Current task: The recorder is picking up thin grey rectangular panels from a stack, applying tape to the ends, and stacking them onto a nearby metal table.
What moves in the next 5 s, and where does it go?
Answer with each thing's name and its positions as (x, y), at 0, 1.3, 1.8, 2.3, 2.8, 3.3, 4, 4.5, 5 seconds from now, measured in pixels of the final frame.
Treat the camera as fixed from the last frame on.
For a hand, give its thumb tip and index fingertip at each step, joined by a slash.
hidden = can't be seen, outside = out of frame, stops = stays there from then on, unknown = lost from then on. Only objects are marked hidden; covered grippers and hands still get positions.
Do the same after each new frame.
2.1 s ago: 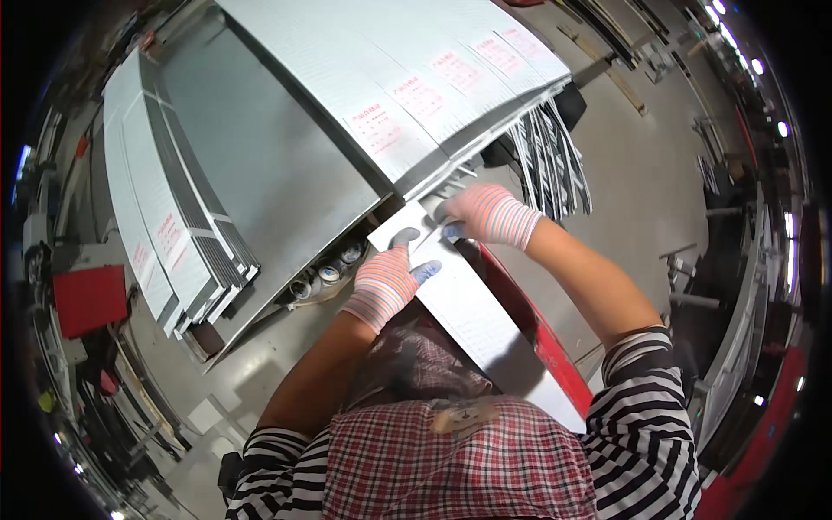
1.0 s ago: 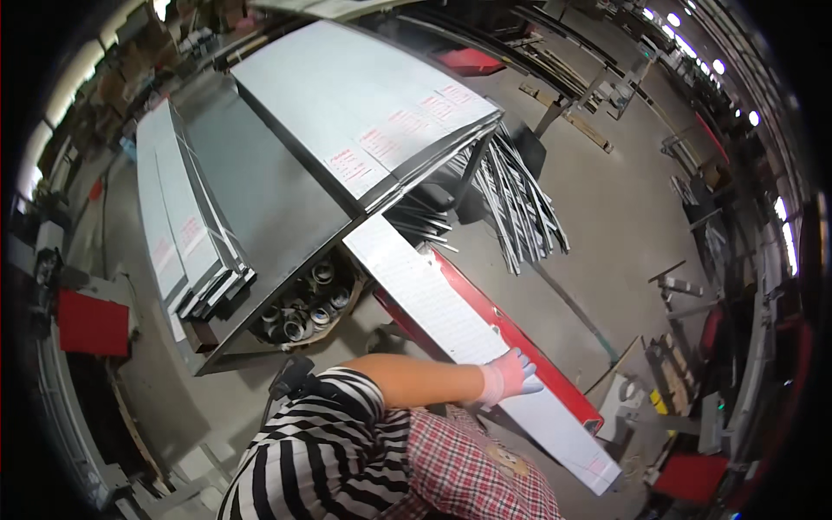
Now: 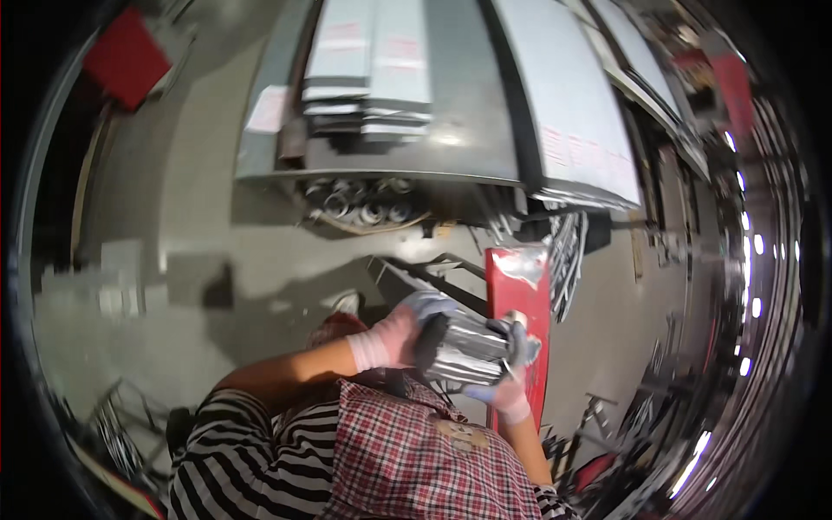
bundle of long grey panels: (462, 347) (582, 423) (597, 320) (566, 407) (469, 336) (434, 322) (468, 329) (474, 351) (467, 352)
roll of tape: (516, 331) hidden hidden hidden (513, 334) (466, 292) (493, 304) (496, 325) (493, 338)
left hand: (436, 357)/(458, 312) (552, 412)/(612, 407) (602, 425)/(617, 418) (530, 384)/(593, 360) (472, 357)/(487, 297) (429, 348)/(469, 275) (455, 361)/(499, 297) (460, 381)/(506, 326) (460, 353)/(490, 320)
right hand: (461, 394)/(514, 319) outside (600, 416)/(604, 385) (621, 516)/(638, 493) (469, 349)/(492, 316) (418, 355)/(446, 282) (437, 359)/(483, 290) (442, 371)/(490, 313) (438, 378)/(487, 324)

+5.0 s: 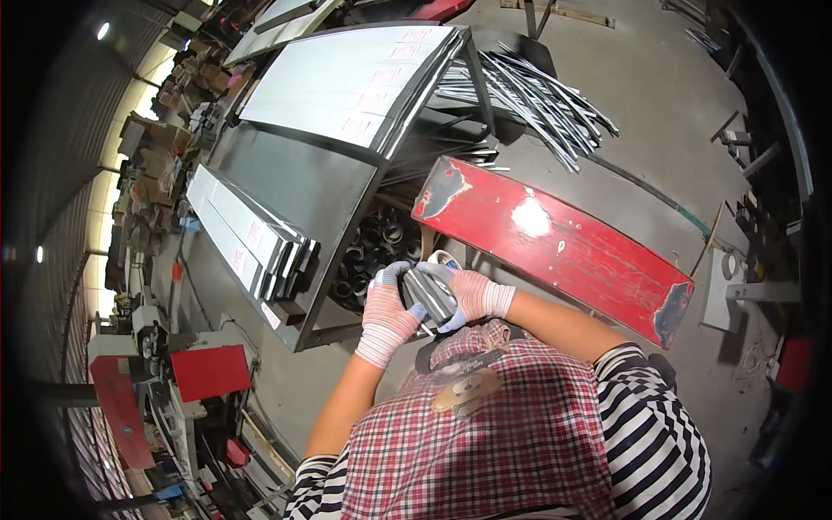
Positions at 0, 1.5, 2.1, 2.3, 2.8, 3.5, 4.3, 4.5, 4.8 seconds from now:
bundle of long grey panels: (428, 296) (444, 294) (395, 300) (386, 307) (326, 302) (325, 189) (252, 167) stops
roll of tape: (443, 264) (449, 247) (433, 250) (442, 247) (465, 238) (496, 225) (549, 145) (495, 158) (493, 156)
left hand: (418, 304)/(404, 266) (412, 288)/(420, 266) (425, 318)/(401, 278) (419, 303)/(414, 284) (437, 298)/(409, 251) (325, 185)/(319, 164) (382, 117)/(373, 106) (375, 115)/(366, 102) (359, 150)/(360, 138)
right hand: (442, 330)/(421, 265) (445, 275)/(437, 258) (427, 258)/(413, 275) (435, 269)/(431, 275) unknown

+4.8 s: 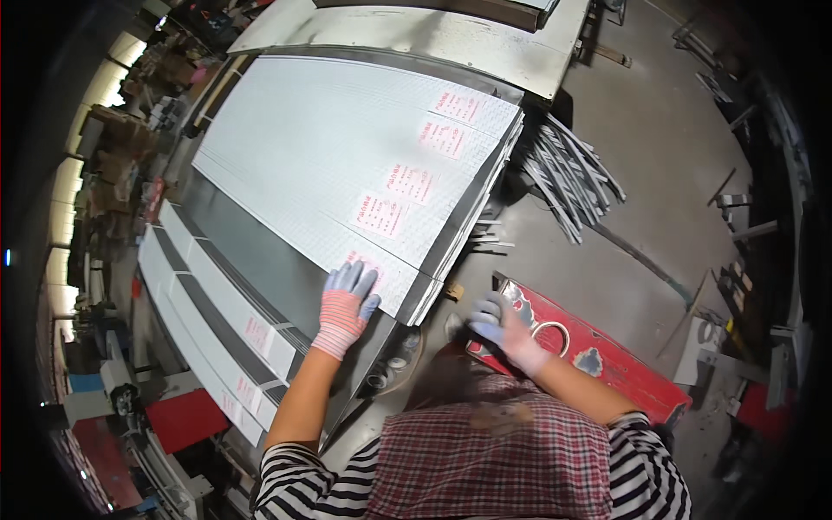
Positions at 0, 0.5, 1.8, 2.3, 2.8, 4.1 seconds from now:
bundle of long grey panels: (279, 221) (323, 245) (330, 253) (337, 260) (344, 248) (449, 316)
roll of tape: (549, 341) (549, 341) (485, 246) (508, 280) (431, 372) (595, 352)
left hand: (375, 296)/(374, 274) (435, 323)/(437, 309) (437, 354)/(441, 366) (437, 303)/(448, 293) (442, 362)/(442, 358) (516, 377)/(510, 367)
right hand: (477, 324)/(483, 297) (505, 339)/(505, 324) (487, 272)/(489, 261) (462, 356)/(455, 311) (459, 349)/(452, 307) (577, 346)/(573, 334)

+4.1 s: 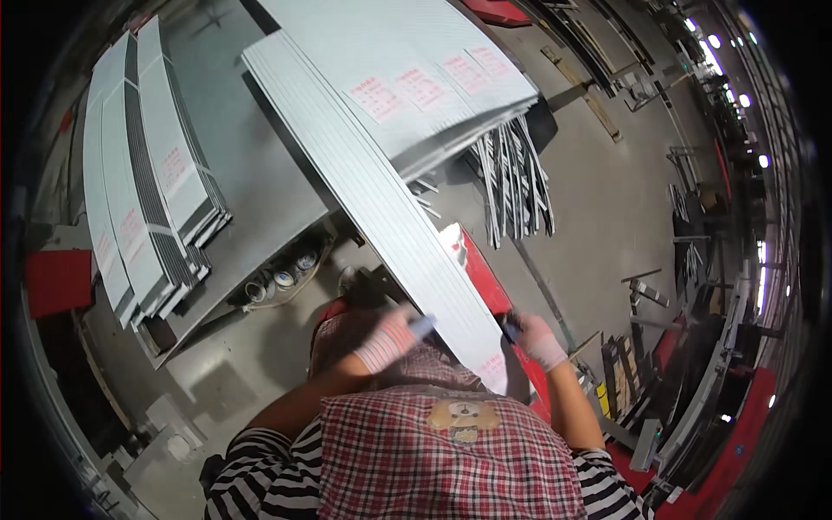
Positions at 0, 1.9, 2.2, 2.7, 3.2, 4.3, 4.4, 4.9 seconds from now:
bundle of long grey panels: (390, 227) (396, 221) (376, 212) (369, 196) (423, 254) (574, 424) (591, 460) (334, 395)
roll of tape: (512, 328) (357, 277) (409, 228) (458, 204) (482, 260) hidden hidden hidden
left hand: (430, 322)/(422, 312) (379, 282)/(378, 277) (395, 253)/(388, 240) (431, 234)/(416, 224) (431, 285)/(414, 276) (518, 451)/(576, 414) (490, 467)/(553, 439) (339, 436)/(302, 378)
right hand: (500, 313)/(499, 301) (402, 279)/(414, 235) (401, 250)/(400, 187) (452, 214)/(453, 206) (481, 262)/(479, 248) (602, 454)/(605, 440) (644, 481)/(661, 450) (347, 441)/(359, 381)

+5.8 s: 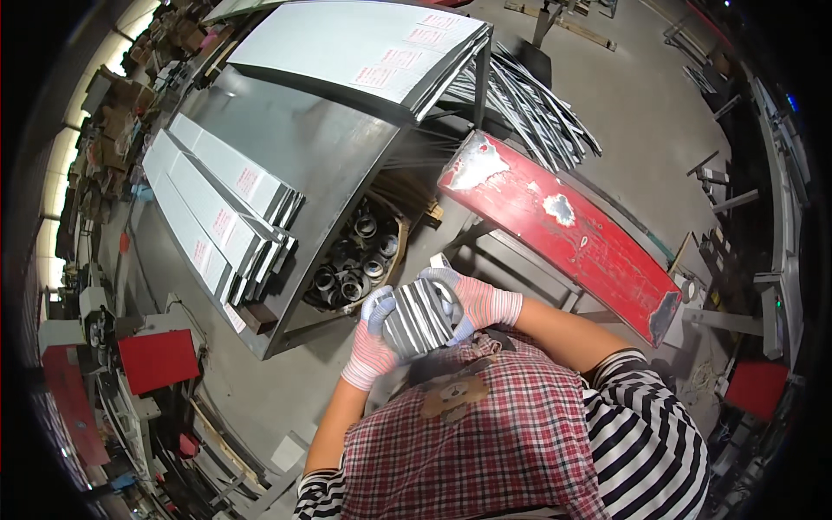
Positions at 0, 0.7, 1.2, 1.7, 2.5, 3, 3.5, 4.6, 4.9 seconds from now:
bundle of long grey panels: (419, 317) (423, 315) (421, 305) (408, 270) (586, 237) (534, 189) (506, 175) (478, 143) (478, 143)
roll of tape: hidden hidden hidden hidden hidden (575, 163) (498, 112) (455, 127) (470, 123)
left hand: (425, 348)/(395, 297) (423, 325)/(395, 280) (392, 286)/(401, 270) (408, 271)/(419, 251) (585, 262)/(626, 229) (486, 175)/(473, 181) (450, 166)/(429, 168) (448, 140)/(456, 154) (444, 172)/(442, 187)
right hand: (447, 345)/(421, 276) (446, 337)/(425, 288) (435, 316)/(419, 274) (431, 305)/(413, 237) (663, 370)/(656, 367) (566, 165)/(562, 157) (486, 128)/(484, 117) (465, 138)/(464, 137) (466, 128)/(463, 125)

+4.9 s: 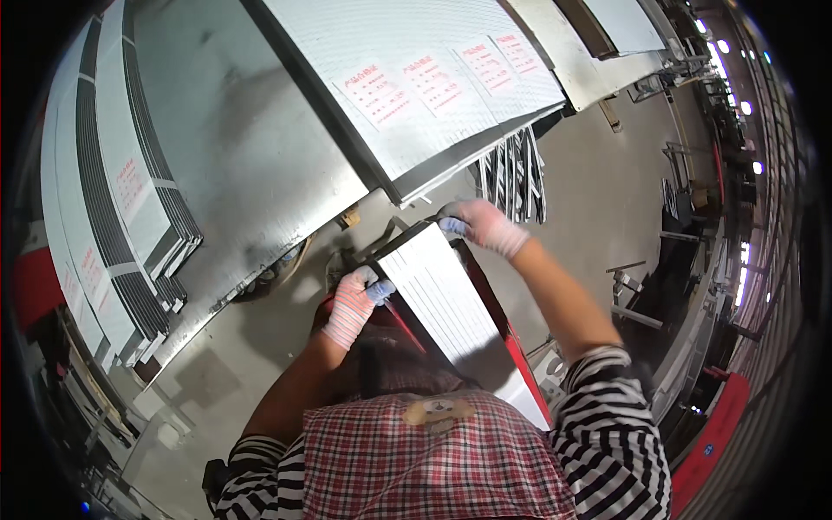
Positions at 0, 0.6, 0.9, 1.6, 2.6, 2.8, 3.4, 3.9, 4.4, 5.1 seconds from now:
bundle of long grey panels: (455, 318) (441, 308) (459, 318) (464, 333) (548, 432) (552, 399) (458, 315) (260, 106) (181, 145) (92, 107)
roll of tape: (454, 218) (453, 227) (355, 319) (447, 224) hidden hidden hidden (530, 364) (284, 244) (497, 285)
left hand: (392, 280)/(380, 289) (432, 222)/(447, 223) (370, 310)/(372, 292) (447, 299)/(442, 268) (540, 440)/(538, 332) (542, 423)/(537, 363) (472, 389)/(402, 280) (199, 104)/(202, 108) (183, 198)/(154, 156) (409, 253)/(394, 230)
right hand: (446, 225)/(444, 213) (407, 309)/(429, 261) (411, 301)/(433, 255) (444, 239)/(439, 230) (551, 442)/(546, 417) (554, 441)/(560, 394) (525, 329)/(469, 286) (499, 385)/(479, 335) (266, 265)/(270, 228) (475, 277)/(483, 281)

